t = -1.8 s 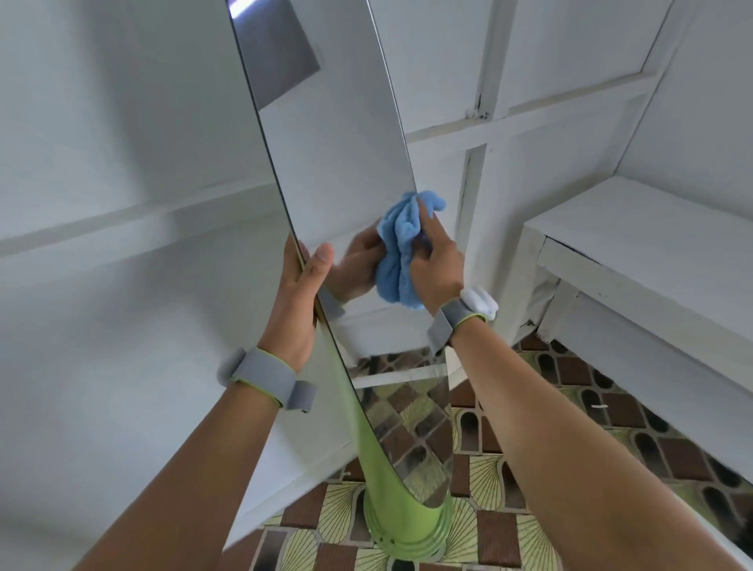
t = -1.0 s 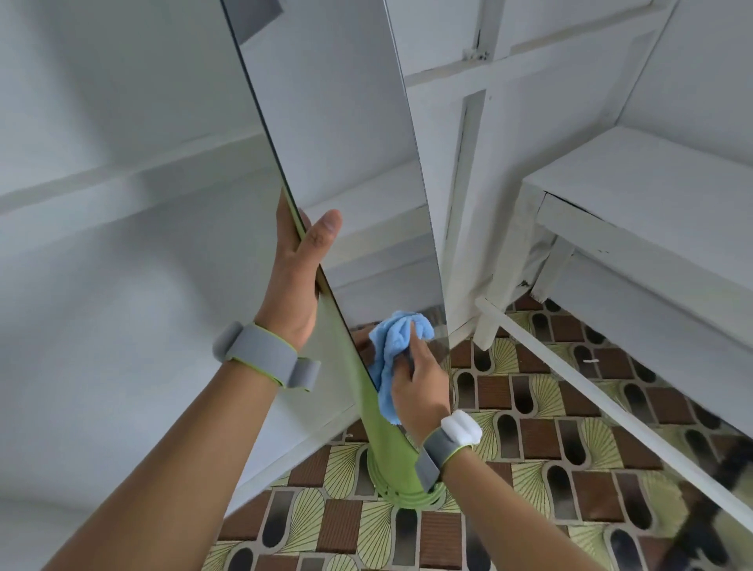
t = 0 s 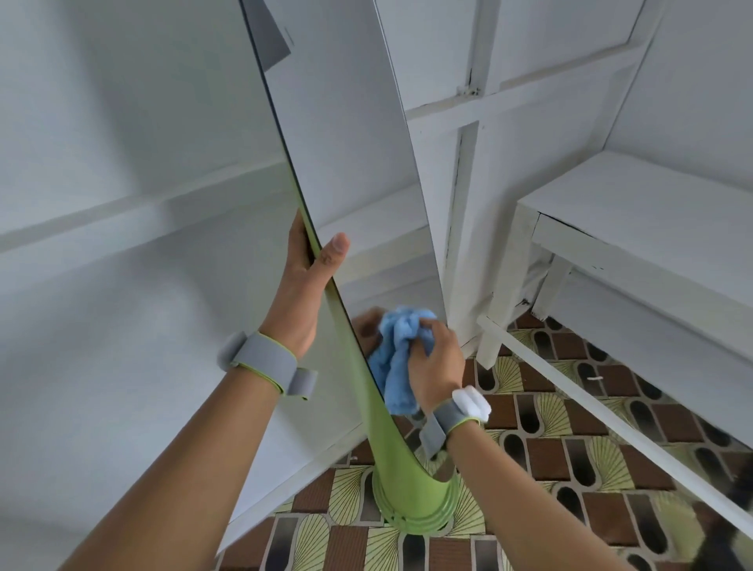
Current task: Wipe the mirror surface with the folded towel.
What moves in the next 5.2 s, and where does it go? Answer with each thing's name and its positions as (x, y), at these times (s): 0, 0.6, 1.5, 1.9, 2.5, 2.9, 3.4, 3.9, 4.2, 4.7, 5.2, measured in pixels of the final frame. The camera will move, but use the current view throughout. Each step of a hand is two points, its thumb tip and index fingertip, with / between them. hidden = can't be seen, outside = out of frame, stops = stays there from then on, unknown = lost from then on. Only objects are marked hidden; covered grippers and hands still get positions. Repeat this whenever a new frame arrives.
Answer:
blue microfiber towel: (404, 353) (413, 365) (438, 336) (404, 394) (400, 436) (409, 433) (435, 330) (440, 350) (414, 399) (406, 427) (441, 365)
left hand: (349, 229)/(321, 206) (377, 318)/(341, 268) (377, 330)/(344, 295) (380, 344)/(343, 304) (376, 343)/(339, 299) (377, 342)/(347, 301) (402, 400)/(350, 342) (408, 443)/(354, 362) (402, 429)/(348, 356) (395, 406)/(355, 354) (401, 402)/(351, 352)
right hand: (413, 334)/(413, 325) (428, 357)/(426, 343) (443, 331)/(445, 327) (408, 404)/(406, 388) (409, 435)/(403, 414) (420, 433)/(411, 417) (438, 327)/(437, 304) (444, 347)/(437, 333) (422, 404)/(418, 383) (411, 441)/(395, 435) (448, 363)/(439, 350)

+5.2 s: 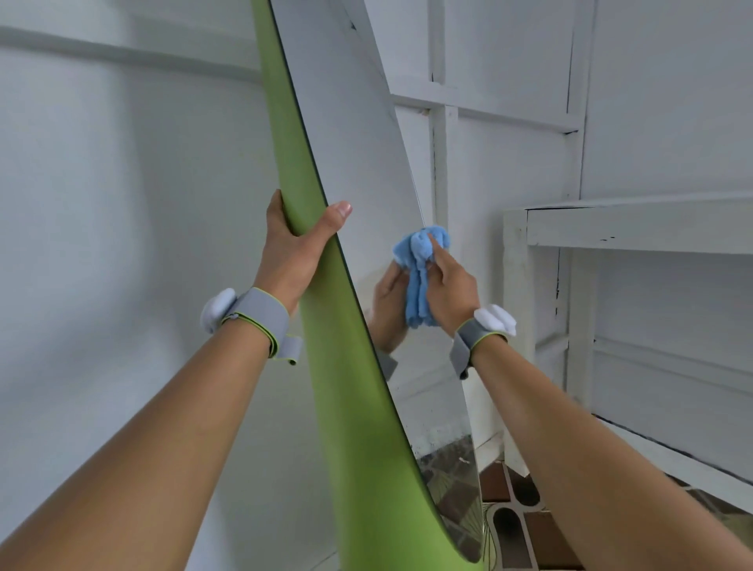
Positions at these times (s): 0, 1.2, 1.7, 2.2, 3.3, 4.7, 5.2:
blue microfiber towel: (424, 271) (405, 346) (447, 333) (416, 372) (456, 382) (407, 354) (401, 343)
left hand: (349, 205)/(292, 188) (350, 202)/(285, 189) (349, 207)/(284, 192) (349, 203)/(283, 192) (372, 289)/(292, 252) (370, 288)/(289, 251) (367, 286)/(289, 250)
right hand: (429, 251)/(419, 253) (422, 351)/(416, 310) (452, 325)/(446, 320) (426, 372)/(418, 342) (468, 370)/(457, 366) (427, 364)/(408, 331) (407, 345)/(398, 312)

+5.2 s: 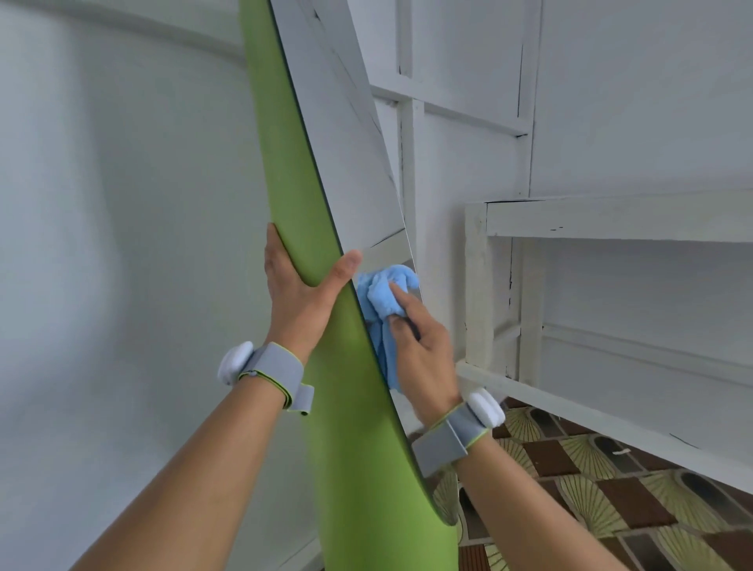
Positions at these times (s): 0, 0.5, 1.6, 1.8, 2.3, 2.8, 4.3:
blue microfiber towel: (387, 312) (403, 241) (387, 306) (403, 284) (447, 428) (432, 389) (447, 460)
left hand: (358, 252)/(272, 223) (329, 243)/(273, 222) (330, 243)/(274, 222) (329, 244)/(274, 224) (354, 302)/(284, 276) (389, 370)/(295, 324) (393, 389)/(296, 335)
right hand: (393, 313)/(383, 282) (411, 231)/(403, 235) (399, 300)/(385, 279) (410, 272)/(396, 255) (454, 415)/(447, 422) (435, 377)/(425, 365) (447, 456)/(444, 428)

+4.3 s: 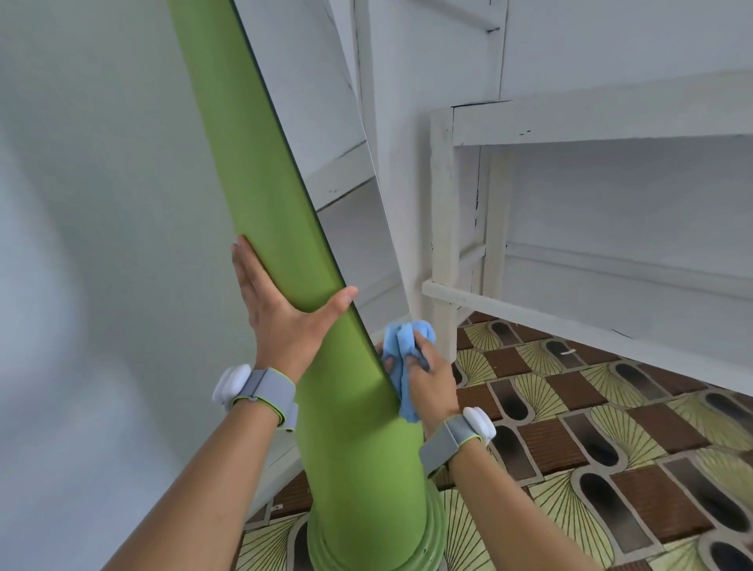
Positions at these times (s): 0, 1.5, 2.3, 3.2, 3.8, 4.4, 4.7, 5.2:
blue microfiber towel: (411, 359) (346, 255) (418, 384) (481, 374) (457, 392) (469, 421) (498, 427) (514, 379)
left hand: (352, 289)/(243, 240) (302, 269)/(239, 240) (338, 276)/(239, 237) (435, 362)/(434, 354) (457, 371)/(460, 376) (449, 371)/(451, 364) (432, 398)/(437, 369) (500, 383)/(498, 375)
right hand: (410, 355)/(408, 331) (352, 256)/(339, 215) (420, 372)/(423, 378) (487, 351)/(468, 339) (494, 346)/(474, 359) (498, 402)/(481, 376) (562, 353)/(528, 341) (545, 298)/(508, 275)

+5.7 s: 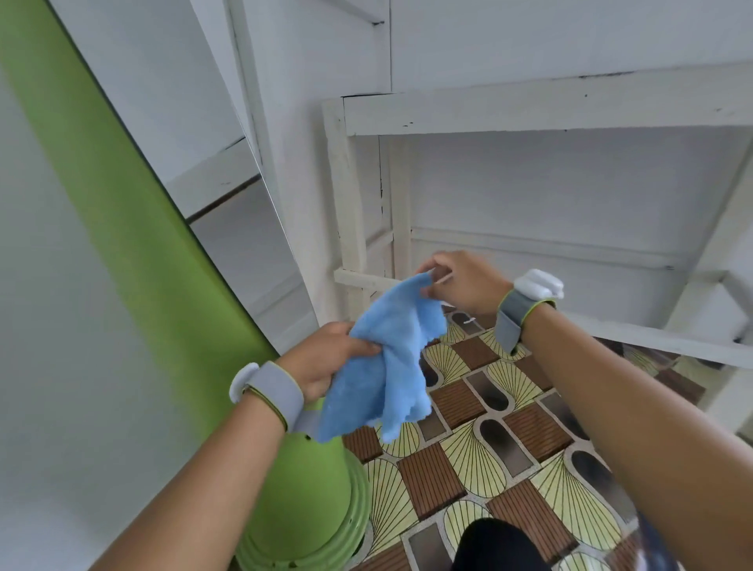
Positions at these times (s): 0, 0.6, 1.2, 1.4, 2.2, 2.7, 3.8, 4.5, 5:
blue microfiber towel: (386, 359) (384, 362) (418, 387) (413, 375) (401, 341) (403, 352) (396, 330) (279, 269) (307, 301)
left hand: (382, 354)/(387, 348) (384, 351)/(382, 317) (396, 354)/(405, 328) (380, 346)/(370, 350) (363, 327)/(377, 353) (364, 323)/(359, 321) (350, 288)/(344, 271) (185, 219)/(86, 181) (209, 231)/(82, 196)
right hand: (421, 290)/(419, 278) (412, 322)/(413, 333) (413, 336)/(402, 324) (422, 328)/(412, 316) (423, 317)/(406, 314) (438, 332)/(430, 326) (412, 321)/(411, 327) (274, 252)/(262, 251) (297, 312)/(299, 292)

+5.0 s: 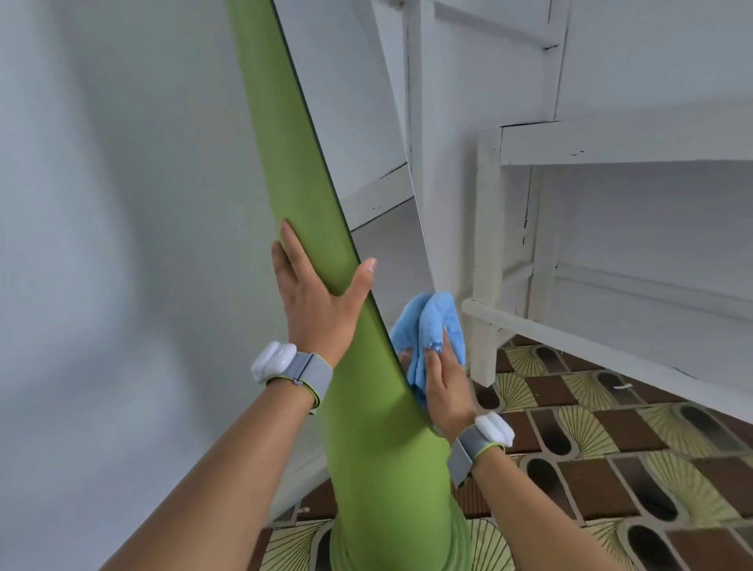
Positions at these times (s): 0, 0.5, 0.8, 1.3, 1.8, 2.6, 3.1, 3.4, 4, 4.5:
blue microfiber towel: (441, 336) (420, 251) (442, 357) (429, 360) (387, 218) (448, 405) (394, 280) (381, 204) (443, 359) (426, 444)
left hand: (370, 261)/(284, 223) (370, 261)/(283, 222) (369, 258)/(283, 224) (344, 255)/(285, 228) stops
right hand: (431, 345)/(434, 324) (415, 235)/(423, 220) (445, 342)/(451, 328) (428, 352)/(430, 329) (390, 220)/(390, 193) (454, 400)/(460, 387) (394, 275)/(401, 241) (377, 196)/(390, 162) (444, 353)/(442, 350) (433, 421)/(429, 430)

